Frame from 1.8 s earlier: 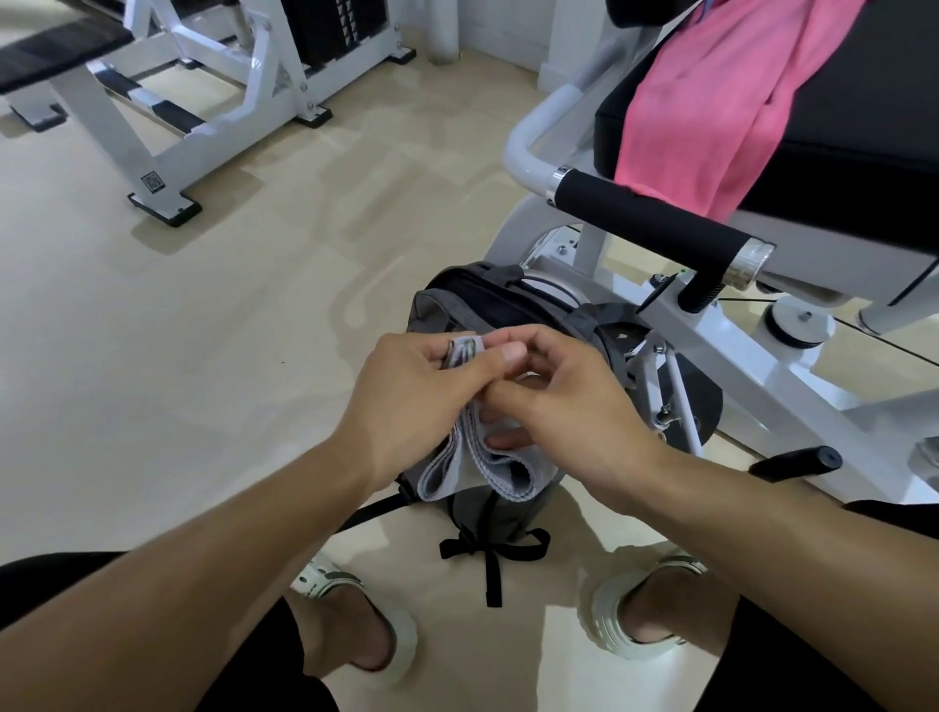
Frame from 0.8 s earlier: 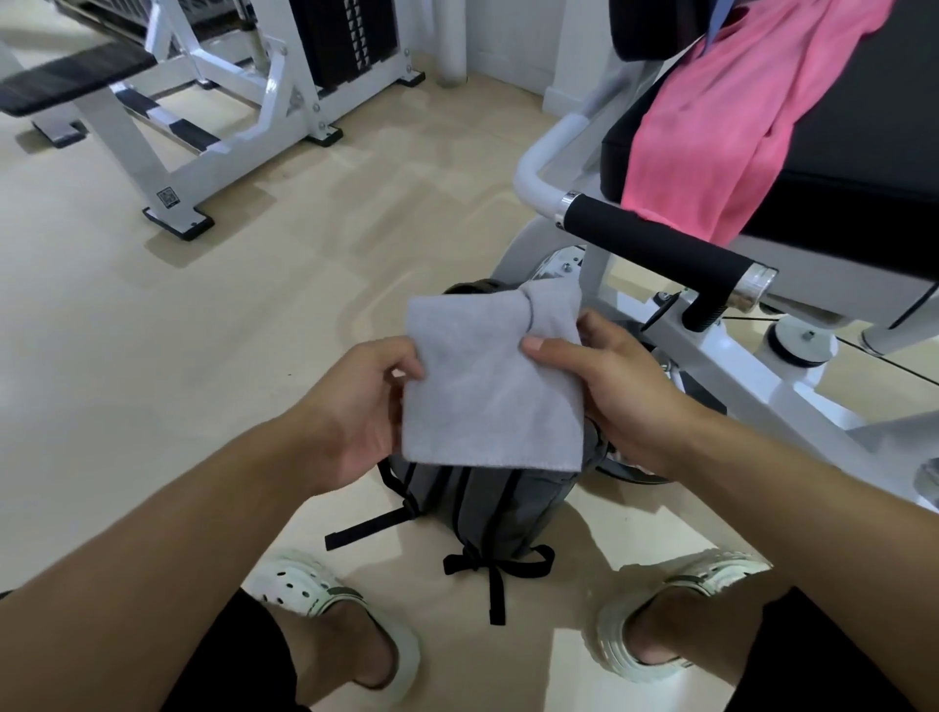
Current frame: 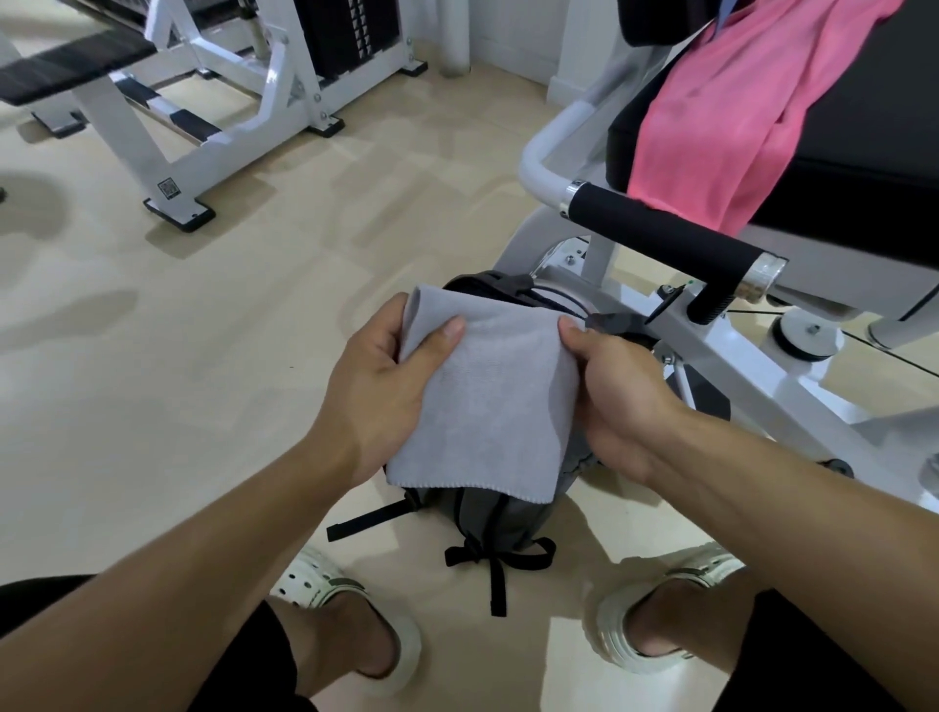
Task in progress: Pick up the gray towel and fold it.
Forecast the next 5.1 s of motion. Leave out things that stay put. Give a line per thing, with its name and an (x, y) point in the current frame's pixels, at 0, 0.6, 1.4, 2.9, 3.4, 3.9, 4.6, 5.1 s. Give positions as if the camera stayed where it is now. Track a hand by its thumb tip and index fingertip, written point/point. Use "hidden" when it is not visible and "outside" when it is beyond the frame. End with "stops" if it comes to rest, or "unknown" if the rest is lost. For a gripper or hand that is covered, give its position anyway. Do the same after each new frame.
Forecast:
gray towel: (484, 396) (499, 387) (490, 413) (500, 391) (508, 393) (507, 391) (477, 407) (496, 422)
left hand: (456, 314)/(455, 323) (465, 369)/(472, 360) (485, 411)/(466, 304) (456, 346)/(491, 369) (476, 359)/(482, 387) (465, 383)/(470, 367) (438, 400)/(476, 352) (516, 400)/(497, 324)
right hand: (554, 321)/(532, 326) (524, 356)/(513, 340) (460, 453)/(464, 331) (532, 346)/(518, 338) (546, 309)/(513, 361) (533, 375)/(530, 365) (492, 423)/(470, 402) (498, 414)/(502, 399)

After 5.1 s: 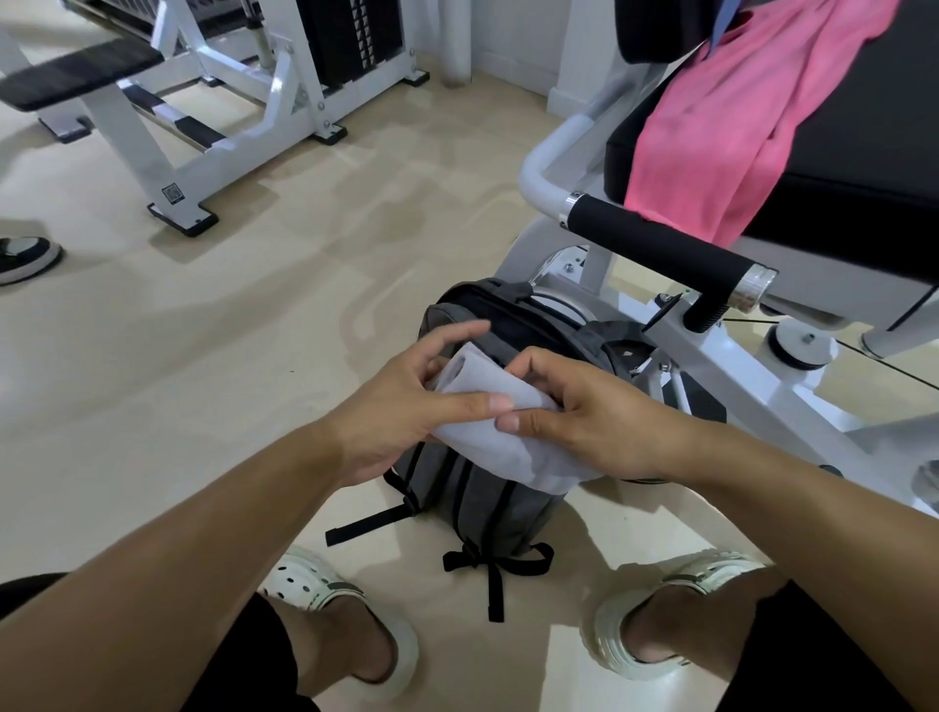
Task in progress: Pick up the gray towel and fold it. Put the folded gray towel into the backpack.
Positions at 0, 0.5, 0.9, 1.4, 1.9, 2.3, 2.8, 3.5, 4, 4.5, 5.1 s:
gray towel: (496, 426) (510, 434) (498, 418) (546, 361) (569, 325) (535, 374) (509, 461) (467, 415) (490, 407) hidden hidden
dark gray backpack: (491, 484) (491, 484) (491, 484) (491, 484) (509, 385) (494, 395) (470, 412) (479, 435) (510, 417) (504, 418) (497, 416)
left hand: (515, 404)/(497, 330) (520, 411)/(494, 393) (487, 360)/(473, 354) (478, 315)/(487, 295) (484, 375)/(505, 352) (432, 414)/(452, 419) (427, 425)/(371, 361) (415, 468)/(412, 380) (460, 420)/(457, 345) (449, 411)/(440, 344) (451, 389)/(452, 342)
right hand: (497, 418)/(502, 403) (480, 462)/(466, 342) (494, 433)/(470, 334) (556, 352)/(557, 304) (592, 318)/(588, 289) (550, 364)/(539, 338) (538, 469)/(513, 454) (493, 421)/(474, 389) (515, 417)/(505, 382) (511, 442)/(518, 427) (497, 369)/(483, 344)

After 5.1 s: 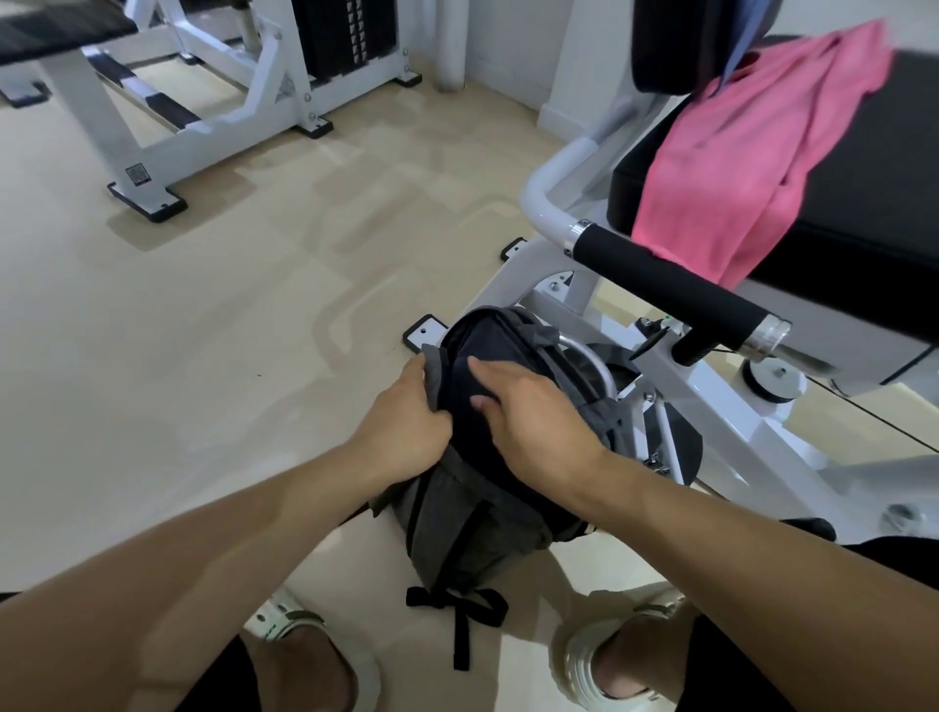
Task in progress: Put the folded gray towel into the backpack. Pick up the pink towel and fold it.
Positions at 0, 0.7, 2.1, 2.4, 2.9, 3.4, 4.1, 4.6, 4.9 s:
dark gray backpack: (491, 455) (513, 471) stops
pink towel: (748, 147) (748, 147) (690, 154) (679, 166) (620, 252) (571, 452) (768, 326) (724, 324) (763, 316)
left hand: (437, 414)/(440, 363) (586, 236)/(598, 188) (564, 185)/(606, 177) (623, 307)/(616, 295) (472, 208)/(475, 226) (605, 192)/(614, 205) (544, 174)/(536, 178) (535, 192)/(512, 231) (591, 115)/(577, 145)
right hand: (487, 396)/(472, 367) (725, 212)/(706, 150) (670, 186)/(659, 158) (636, 256)/(569, 219) (493, 411)/(611, 359) (689, 559)/(706, 521) outside outside outside

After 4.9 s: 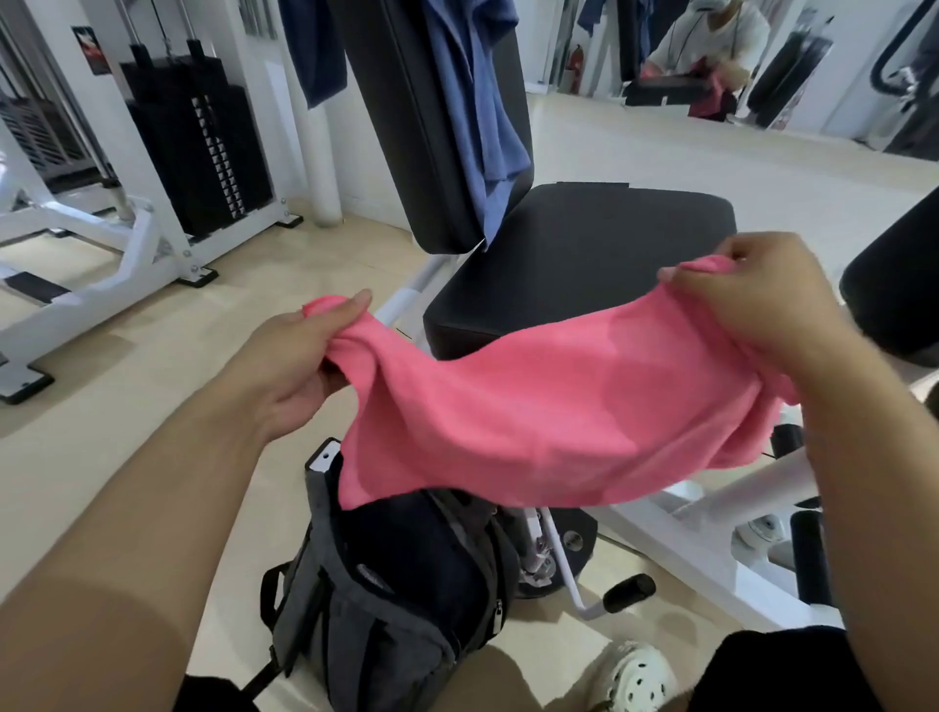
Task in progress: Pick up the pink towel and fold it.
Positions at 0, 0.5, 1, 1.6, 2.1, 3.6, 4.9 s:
pink towel: (558, 411) (557, 424) (495, 440) (484, 435) (481, 433) (480, 439) (245, 556)
left hand: (370, 299)/(369, 318) (427, 325)/(414, 338) (467, 324)/(481, 332) (494, 354)/(480, 324) (459, 335)/(467, 321) (447, 314)/(455, 339) (168, 390)/(170, 430)
right hand: (663, 267)/(700, 287) (561, 291)/(560, 298) (497, 332)/(470, 287) (488, 350)/(466, 282) (473, 356)/(467, 331) (470, 338)/(479, 333) (247, 515)/(252, 515)

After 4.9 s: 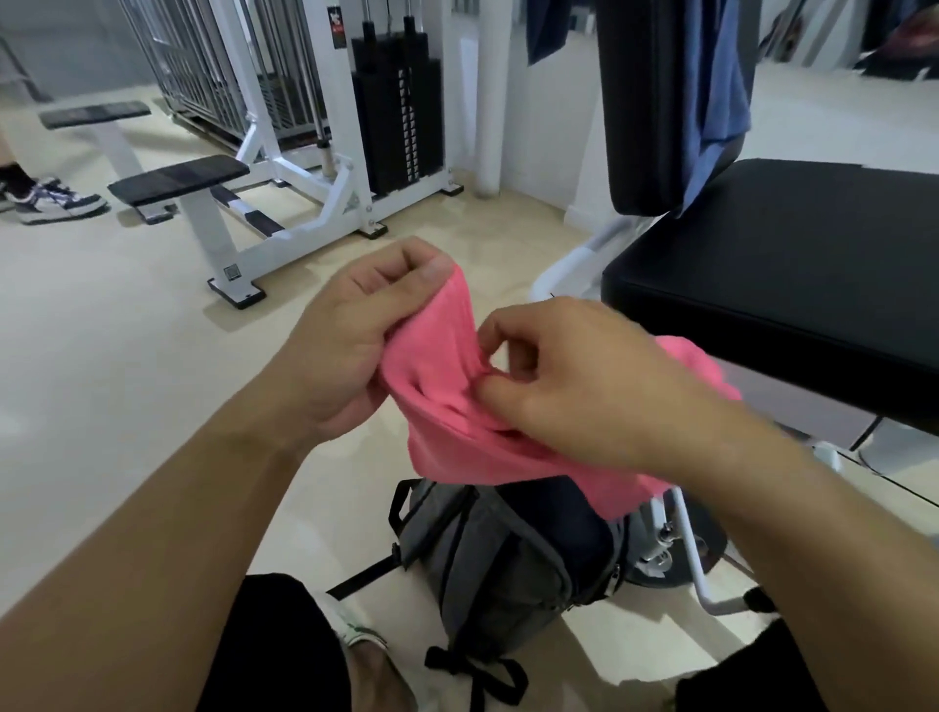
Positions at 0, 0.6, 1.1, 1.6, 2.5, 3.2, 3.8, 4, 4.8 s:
pink towel: (477, 411) (649, 457) (598, 466) (494, 435) (497, 425) (473, 404) (695, 374) (651, 388) (642, 377)
left hand: (452, 263)/(452, 293) (613, 324)/(615, 343) (593, 309)/(602, 318) (519, 291)/(526, 299) (497, 274)/(499, 280) (327, 230)/(338, 239) (495, 277)/(501, 294) (511, 274)/(519, 284) (513, 267)/(522, 275)
right hand: (476, 383)/(480, 385) (670, 405)/(689, 401) (601, 395)/(632, 399) (514, 381)/(515, 366) (524, 352)/(542, 345) (539, 438)/(576, 420) (812, 269)/(893, 275) (794, 298)/(821, 291) (794, 251)/(803, 261)

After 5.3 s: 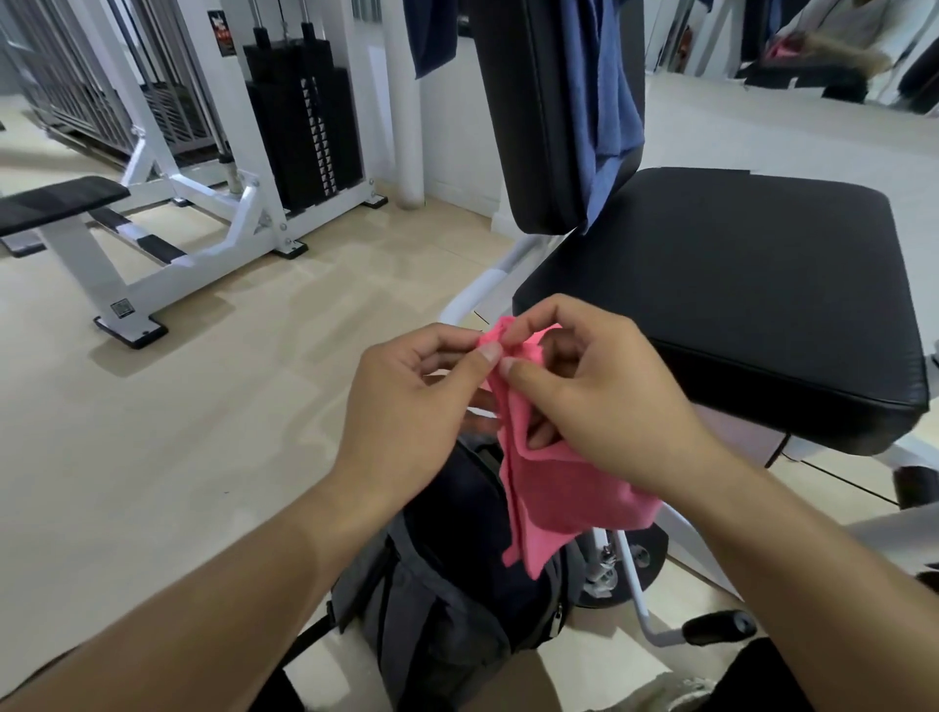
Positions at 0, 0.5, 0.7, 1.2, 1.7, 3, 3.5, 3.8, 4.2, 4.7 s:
pink towel: (550, 470) (541, 476) (541, 480) (537, 484) (509, 482) (166, 608) (324, 466) (298, 478) (351, 561) (445, 493)
left hand: (490, 349)/(500, 352) (476, 350)/(489, 348) (468, 352)/(486, 353) (460, 362)/(474, 363) (452, 389)/(444, 376) (147, 394)/(177, 415) (201, 343)/(231, 359) (232, 335)/(238, 352) (348, 401)/(343, 396) (415, 527)/(376, 511)
right hand: (505, 360)/(509, 353) (499, 372)/(507, 366) (499, 364)/(502, 359) (483, 377)/(478, 360) (440, 379)/(451, 352) (261, 538)/(342, 474) (384, 386)/(395, 365) (397, 388)/(392, 354) (320, 458)/(373, 447) (437, 370)/(463, 380)

